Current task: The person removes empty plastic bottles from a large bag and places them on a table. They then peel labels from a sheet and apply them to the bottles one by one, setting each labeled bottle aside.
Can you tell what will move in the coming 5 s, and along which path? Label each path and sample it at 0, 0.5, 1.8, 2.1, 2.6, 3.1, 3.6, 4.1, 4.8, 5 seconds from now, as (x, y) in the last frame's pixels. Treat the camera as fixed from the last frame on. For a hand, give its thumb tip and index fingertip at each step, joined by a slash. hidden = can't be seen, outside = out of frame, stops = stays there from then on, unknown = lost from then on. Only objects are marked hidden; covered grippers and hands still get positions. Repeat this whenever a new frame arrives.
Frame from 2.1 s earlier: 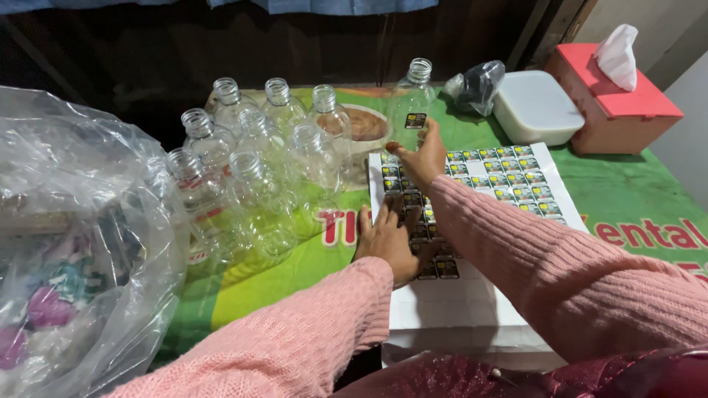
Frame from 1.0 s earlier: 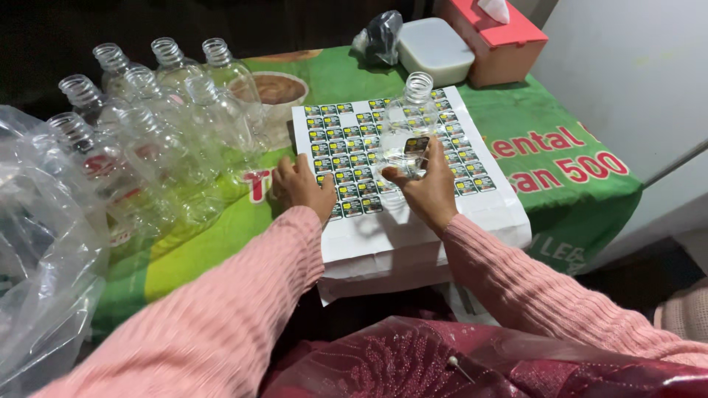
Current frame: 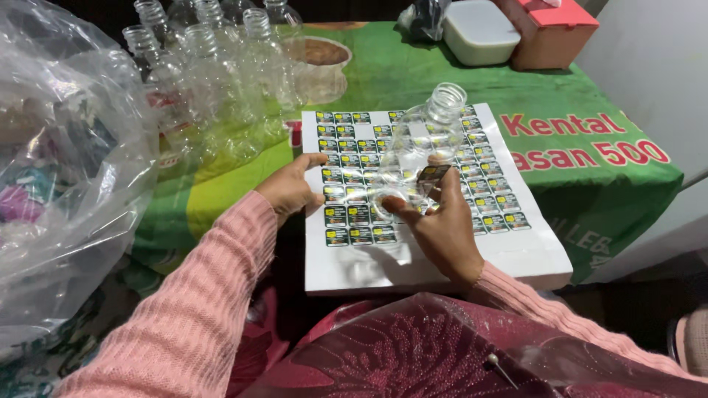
clear plastic bottle with label: (420, 153) (432, 155) (374, 59) stops
white sheet of labels: (420, 193) (415, 205) (391, 202) (393, 202) (403, 197) (402, 183) (393, 195) (392, 185) (388, 178) (387, 174)
left hand: (321, 198)/(327, 160) (372, 172)/(365, 144) (378, 184)/(366, 154) (311, 186)/(292, 169) (305, 212)/(298, 176) (301, 199)/(306, 158) (306, 229)/(289, 201) (337, 254)/(367, 187) (323, 214)/(347, 179) (322, 213)/(346, 176)
right hand: (383, 203)/(419, 171) (395, 196)/(429, 171) (393, 127)/(426, 92) (479, 197)/(510, 174) (514, 216)/(502, 183) (525, 206)/(515, 170) (481, 224)/(490, 187) (415, 258)/(390, 192) (417, 226)/(401, 182) (405, 225)/(399, 180)

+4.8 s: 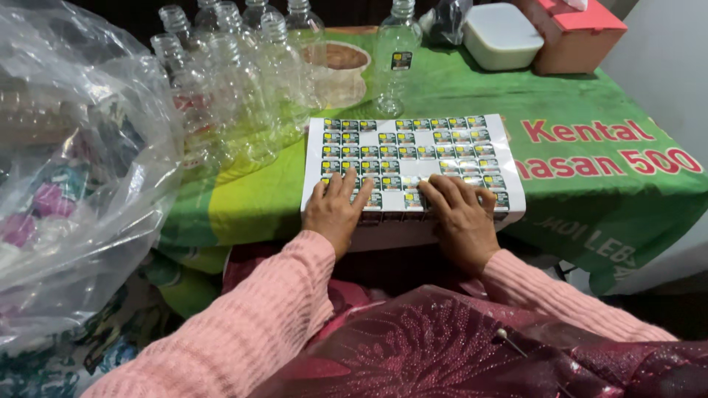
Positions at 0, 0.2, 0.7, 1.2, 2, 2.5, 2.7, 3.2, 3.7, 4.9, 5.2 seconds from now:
white sheet of labels: (409, 179) (410, 175) (414, 173) (402, 173) (377, 182) stops
clear plastic bottle: (284, 77) (284, 77) (284, 77) (284, 77) (284, 77) (284, 77) (265, 77) (265, 80) (271, 82) (327, 94) (335, 94)
left hand: (342, 214)/(367, 179) (341, 213)/(367, 177) (369, 219)/(357, 172) (371, 216)/(342, 172) (362, 177)/(347, 152) (349, 167)/(334, 148) (338, 152)/(320, 127) (334, 157)/(308, 129) (335, 160)/(311, 132) (353, 155)/(321, 121) (359, 151)/(327, 128)
right hand: (438, 228)/(423, 184) (426, 227)/(421, 181) (416, 226)/(422, 172) (399, 209)/(403, 172) (332, 130)/(340, 93) (267, 92)/(292, 50) (265, 103)/(288, 57) (268, 106)/(292, 61) (266, 104)/(288, 68) (390, 137)/(391, 129) (382, 134)/(384, 125)

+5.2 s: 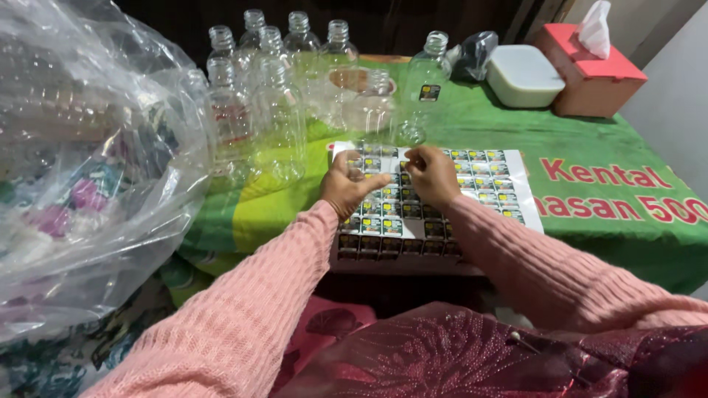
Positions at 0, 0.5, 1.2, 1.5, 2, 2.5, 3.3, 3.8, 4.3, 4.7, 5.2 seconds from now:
white sheet of labels: (429, 206) (429, 206) (429, 206) (429, 206) (429, 206) (429, 206) (429, 206) (429, 206) (431, 214) (422, 230) (422, 228)
clear plastic bottle: (373, 126) (374, 136) (375, 146) (374, 146) (374, 144) (374, 143) (374, 141) (375, 142) (385, 143) (375, 166) (380, 167)
left hand: (389, 179)/(357, 155) (384, 170)/(351, 154) (391, 167)/(348, 160) (391, 166)/(351, 161) (391, 166)/(355, 163) (391, 163)/(352, 160) (390, 162)/(349, 158) (393, 162)/(350, 161) (404, 156)/(364, 159) (387, 165)/(352, 165) (395, 165)/(383, 184)
right hand: (407, 164)/(410, 156) (409, 176)/(419, 166) (409, 175)/(416, 171) (409, 171)/(416, 171) (409, 170)/(417, 170) (410, 174)/(419, 167) (409, 172)/(420, 157) (422, 165)/(427, 162) (420, 172)/(435, 157) (410, 193)/(426, 175) (415, 185)/(426, 176)

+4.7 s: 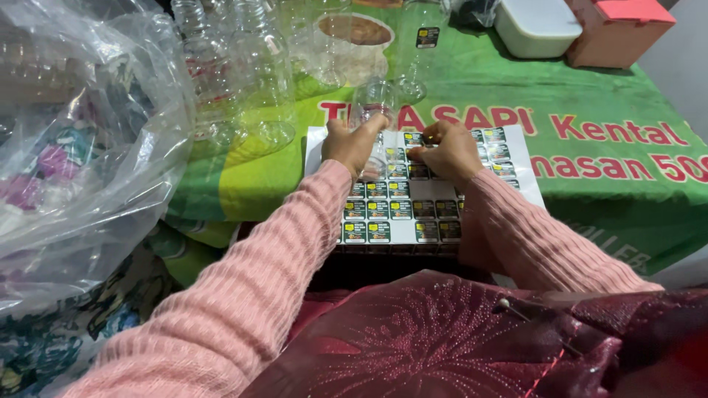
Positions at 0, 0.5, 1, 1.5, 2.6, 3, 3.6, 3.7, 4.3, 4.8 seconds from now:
left hand: (385, 122)/(348, 124) (393, 121)/(381, 143) (389, 117)/(380, 141) (386, 119)/(377, 141) (386, 117)/(379, 140) (387, 118)/(379, 140) (387, 117)/(379, 140) (387, 118)/(379, 140) (386, 117)/(377, 144) (403, 117)/(351, 123)
right hand: (410, 153)/(427, 134) (416, 143)/(427, 134) (415, 145)/(424, 138) (414, 144)/(429, 131) (415, 143)/(421, 137) (416, 137)/(428, 138) (412, 137)/(426, 136) (413, 137)/(427, 135) (416, 138)/(422, 133) (420, 135)/(425, 133)

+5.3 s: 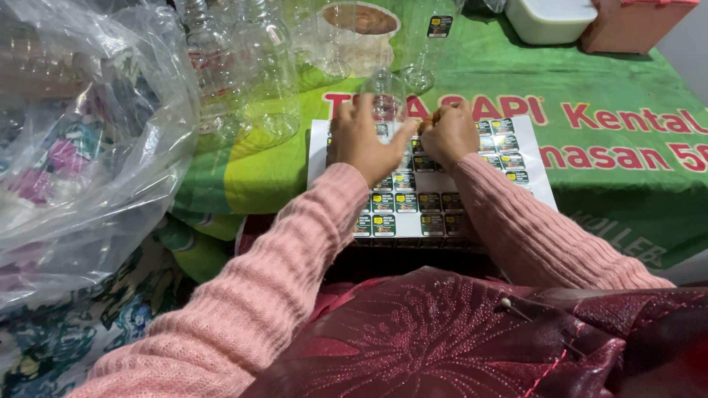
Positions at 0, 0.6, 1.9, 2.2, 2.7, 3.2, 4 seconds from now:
small black and yellow label sticker: (423, 127) (440, 130) (429, 160) (421, 154) (419, 163) (415, 152) (453, 130)
left hand: (411, 131)/(370, 103) (428, 136)/(408, 103) (418, 163)/(417, 170) (421, 163)/(421, 171) (419, 168)/(418, 177) (412, 163)/(412, 170) (418, 108)/(368, 85)
right hand: (426, 124)/(430, 126) (470, 123)/(457, 127) (465, 153)/(436, 143) (457, 160)/(446, 150) (458, 148)/(442, 136) (447, 162)/(434, 160) (473, 138)/(465, 139)

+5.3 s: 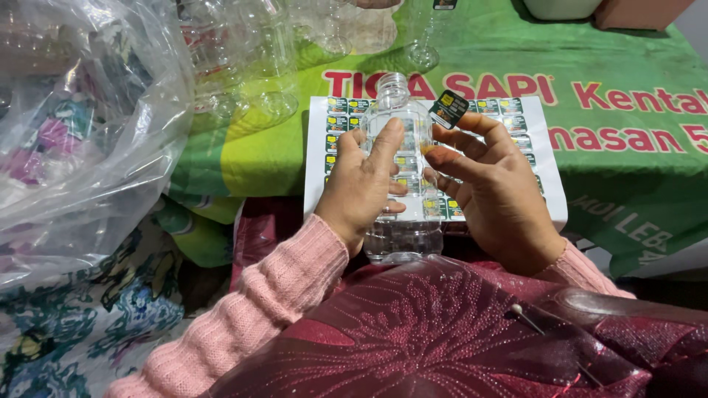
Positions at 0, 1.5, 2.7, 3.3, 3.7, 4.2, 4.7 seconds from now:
clear plastic bottle: (398, 171) (400, 179) (394, 182) (385, 184) (385, 184) (374, 179) (389, 165)
small black and yellow label sticker: (448, 108) (411, 147) (407, 157) (396, 158) (393, 157) (373, 142) (396, 126)
left hand: (399, 124)/(380, 137) (383, 129)/(390, 130) (398, 143)/(376, 131) (393, 147)/(371, 132) (389, 147)/(370, 134) (377, 147)/(357, 124) (381, 162)/(361, 97)
right hand: (443, 152)/(455, 121) (447, 146)/(428, 148) (442, 154)/(424, 156) (436, 160)/(418, 162) (437, 160)/(418, 161) (406, 200)/(403, 156) (392, 199)/(408, 139)

